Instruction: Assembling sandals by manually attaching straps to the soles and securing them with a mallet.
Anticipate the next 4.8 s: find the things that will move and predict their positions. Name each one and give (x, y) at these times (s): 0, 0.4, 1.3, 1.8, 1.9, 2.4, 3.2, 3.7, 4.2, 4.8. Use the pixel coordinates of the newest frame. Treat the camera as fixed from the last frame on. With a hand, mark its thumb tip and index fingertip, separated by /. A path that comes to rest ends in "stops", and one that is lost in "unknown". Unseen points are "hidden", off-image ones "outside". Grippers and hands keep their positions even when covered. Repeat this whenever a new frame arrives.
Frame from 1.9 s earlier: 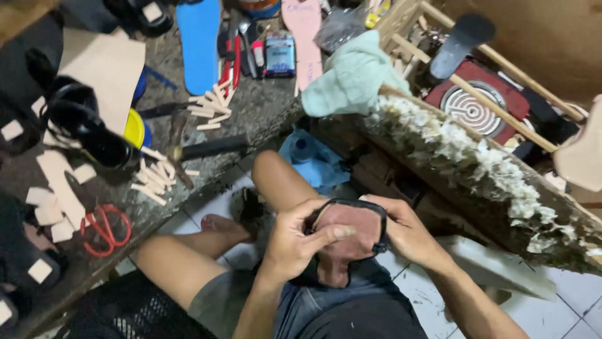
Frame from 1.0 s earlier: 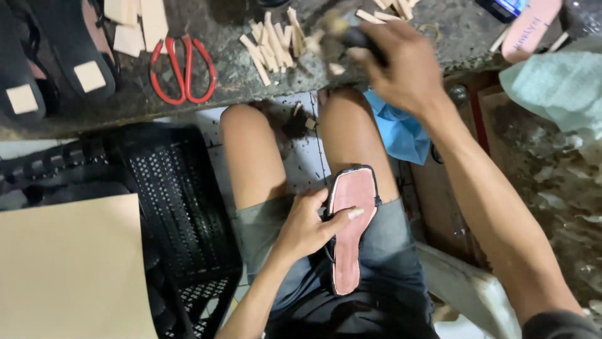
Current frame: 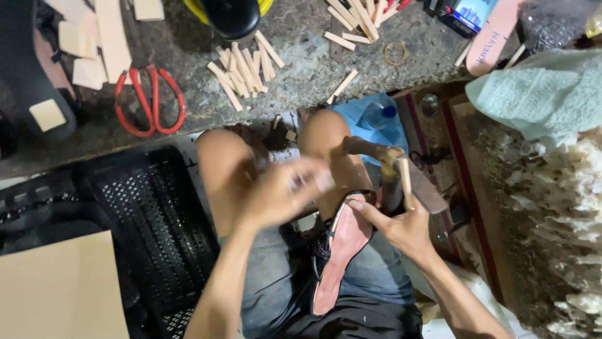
black strappy sandal with pink underside: (342, 250) (344, 249) (344, 251) (342, 250) (341, 250) (339, 266) (338, 255) (337, 261) (285, 226) (302, 228)
hammer with black handle: (393, 174) (389, 172) (384, 175) (387, 176) (389, 176) (381, 239) (408, 207) (422, 225) (449, 243) (442, 247)
small beige strip: (406, 184) (397, 185) (375, 196) (227, 48) stops
small beige strip: (344, 84) (350, 84) (253, 47) (253, 47) (253, 47) hidden hidden hidden hidden hidden
left hand: (326, 183)/(329, 175) (349, 96)/(346, 84) (380, 175)/(380, 162) (321, 176)/(306, 158) (358, 247)/(346, 217) (355, 247)/(348, 220) (352, 248)/(335, 231) (345, 254)/(333, 241) (267, 236)/(256, 225) (284, 241)/(270, 233)
right hand: (356, 202)/(378, 205) (347, 195)/(372, 201) (365, 197)/(382, 171) (368, 197)/(386, 161) (371, 195)/(386, 163) (381, 258)/(376, 246) (402, 224)/(411, 245) (405, 238)/(404, 282) (443, 252)/(421, 250) (425, 256)/(405, 285)

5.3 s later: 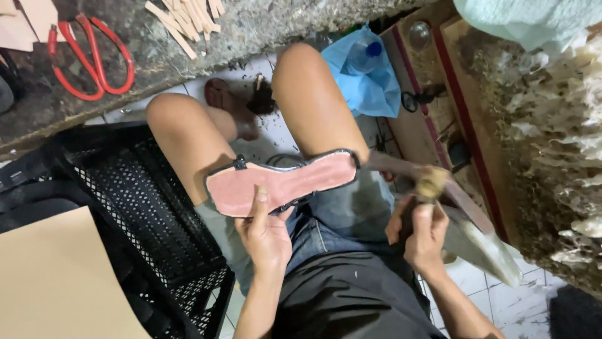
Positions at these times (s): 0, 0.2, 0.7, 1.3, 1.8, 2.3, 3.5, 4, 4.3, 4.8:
black strappy sandal with pink underside: (280, 184) (276, 182) (283, 181) (259, 183) (255, 191) (255, 167) (225, 203) (262, 191) (264, 187) (258, 185)
hammer with black handle: (428, 190) (400, 197) (372, 216) (260, 4) (286, 1) stops
small beige strip: hidden hidden hidden hidden hidden hidden (274, 248) (269, 188) (251, 198) (249, 189)
left hand: (264, 198)/(249, 191) (259, 189)/(245, 195) (269, 192)/(258, 184) (328, 173)/(327, 135) (271, 204)/(269, 160) (201, 155)/(182, 145) (233, 268)/(236, 253) (255, 216)/(219, 185) (255, 215)/(229, 180) (251, 208)/(233, 180)
right hand: (424, 197)/(397, 214) (392, 214)/(384, 217) (365, 228)/(377, 219) (275, 24)/outside outside outside (301, 249)/(307, 237) (288, 186)/(285, 173) (267, 187)/(260, 181) (262, 182)/(260, 178)

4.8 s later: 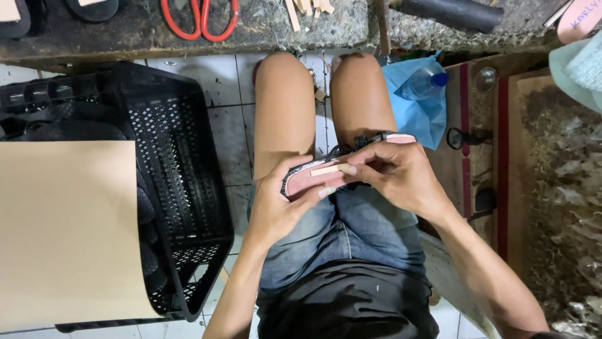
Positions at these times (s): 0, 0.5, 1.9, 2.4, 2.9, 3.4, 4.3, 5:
black strappy sandal with pink underside: (343, 168) (347, 166) (351, 157) (352, 160) (366, 164) (367, 161) (358, 158) (367, 194)
small beige strip: (330, 169) (335, 167) (335, 159) (336, 157) (344, 161) (345, 161) (336, 157) (367, 175)
small beige strip: hidden hidden hidden (347, 78) (357, 178) (344, 182) (346, 173) (360, 198)
left hand: (326, 189)/(311, 157) (322, 168)/(314, 157) (319, 164)/(309, 157) (321, 162)/(309, 149) (324, 164)/(320, 150) (325, 164)/(323, 152) (331, 176)/(314, 151) (349, 181)/(326, 145)
right hand: (346, 167)/(346, 162) (349, 164)/(351, 159) outside (366, 91)/(379, 78) (380, 180)/(383, 173) (364, 177)/(361, 174) (362, 160)/(371, 125) (386, 197)/(387, 183)

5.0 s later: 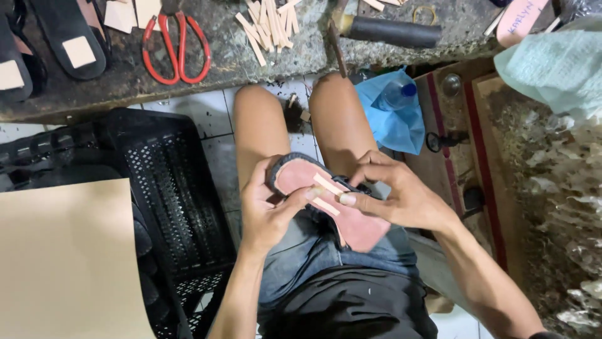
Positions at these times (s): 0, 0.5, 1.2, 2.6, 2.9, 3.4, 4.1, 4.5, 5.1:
black strappy sandal with pink underside: (329, 202) (358, 230) (417, 248) (548, 231) (522, 234) (408, 243) (369, 283) (365, 281) (363, 279)
black heeled outsole: hidden hidden outside outside outside (502, 273) (407, 286) (418, 290) (414, 283)
small beige strip: (329, 185) (363, 212) (428, 238) (558, 224) (529, 227) (419, 231) hidden hidden hidden
small beige strip: (325, 205) (348, 227) (406, 237) (546, 222) (515, 223) (401, 232) hidden hidden hidden
left hand: (313, 191)/(290, 162) (349, 205)/(336, 175) (405, 201)/(386, 214) (577, 169)/(554, 178) (531, 160)/(527, 171) (399, 172)/(422, 172) (355, 222)/(375, 220) (356, 225)/(380, 205) (357, 222)/(378, 205)
right hand: (349, 202)/(349, 190) (369, 217)/(373, 197) (435, 228)/(423, 231) outside outside (469, 236)/(467, 207) (392, 269)/(401, 221) (395, 273)/(404, 226) (395, 272)/(407, 222)

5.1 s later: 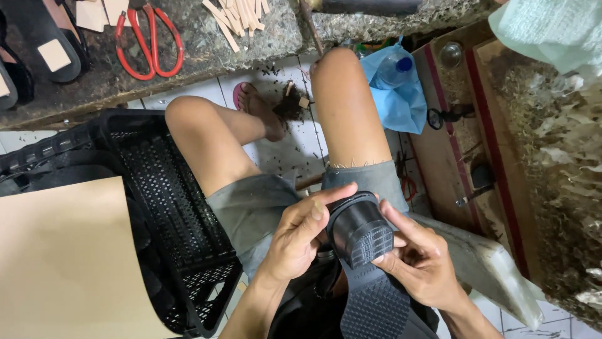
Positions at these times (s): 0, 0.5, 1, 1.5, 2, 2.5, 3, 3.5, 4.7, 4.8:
black strappy sandal with pink underside: (331, 266) (325, 267) (319, 251) (312, 258) (327, 206) (349, 205) (350, 203) (352, 199) (353, 205) (350, 206)
black heeled outsole: (371, 268) (366, 272) (360, 273) (349, 279) (336, 237) (351, 223) (356, 221) (355, 220) (353, 222) (348, 224)
left hand: (322, 208)/(349, 189) (318, 214)/(349, 190) (362, 258)/(344, 201) (361, 279)/(343, 213) (270, 240)/(249, 197) (325, 250)/(321, 228) (336, 246)/(329, 232) (336, 245)/(327, 236) (337, 248)/(309, 221) (335, 243)/(318, 222)
right hand: (375, 258)/(384, 205) (373, 257)/(382, 207) (371, 265)/(379, 214) (359, 284)/(363, 233) (396, 286)/(382, 205) (395, 215)/(406, 227) (352, 224)/(362, 222) (357, 222)/(356, 224) (374, 223)/(378, 217) (372, 225)/(377, 223)

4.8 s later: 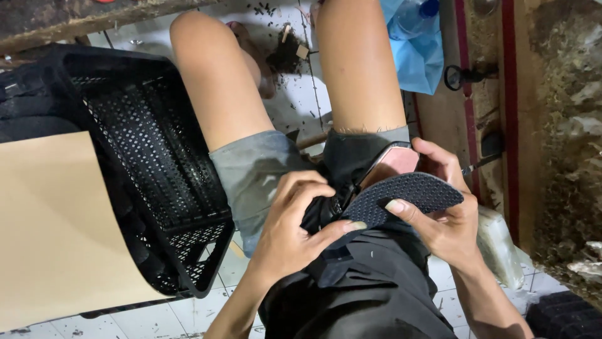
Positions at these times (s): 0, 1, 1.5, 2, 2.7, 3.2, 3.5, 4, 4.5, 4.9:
black strappy sandal with pink underside: (372, 179) (368, 184) (362, 197) (360, 198) (338, 246) (332, 219) (323, 217) (302, 216) (314, 206) (315, 194)
black heeled outsole: (386, 209) (367, 221) (357, 238) (355, 235) (338, 254) (332, 219) (323, 217) (300, 216) (314, 204) (310, 190)
left hand: (354, 224)/(333, 197) (355, 227)/(325, 198) (330, 227)/(323, 215) (335, 224)/(331, 215) (348, 227)/(353, 218) (304, 187)/(298, 214) (296, 197)/(276, 224) (266, 200)/(251, 227) (287, 219)/(283, 227) (288, 225)/(261, 214)
right hand: (395, 202)/(401, 199) (398, 205)/(401, 194) (396, 217)/(411, 203) (392, 212)/(405, 197) (373, 217)/(362, 204) (347, 172)/(346, 150) (346, 162)/(334, 150) (313, 206)/(328, 205) (345, 179)/(338, 190) (352, 173)/(349, 183)

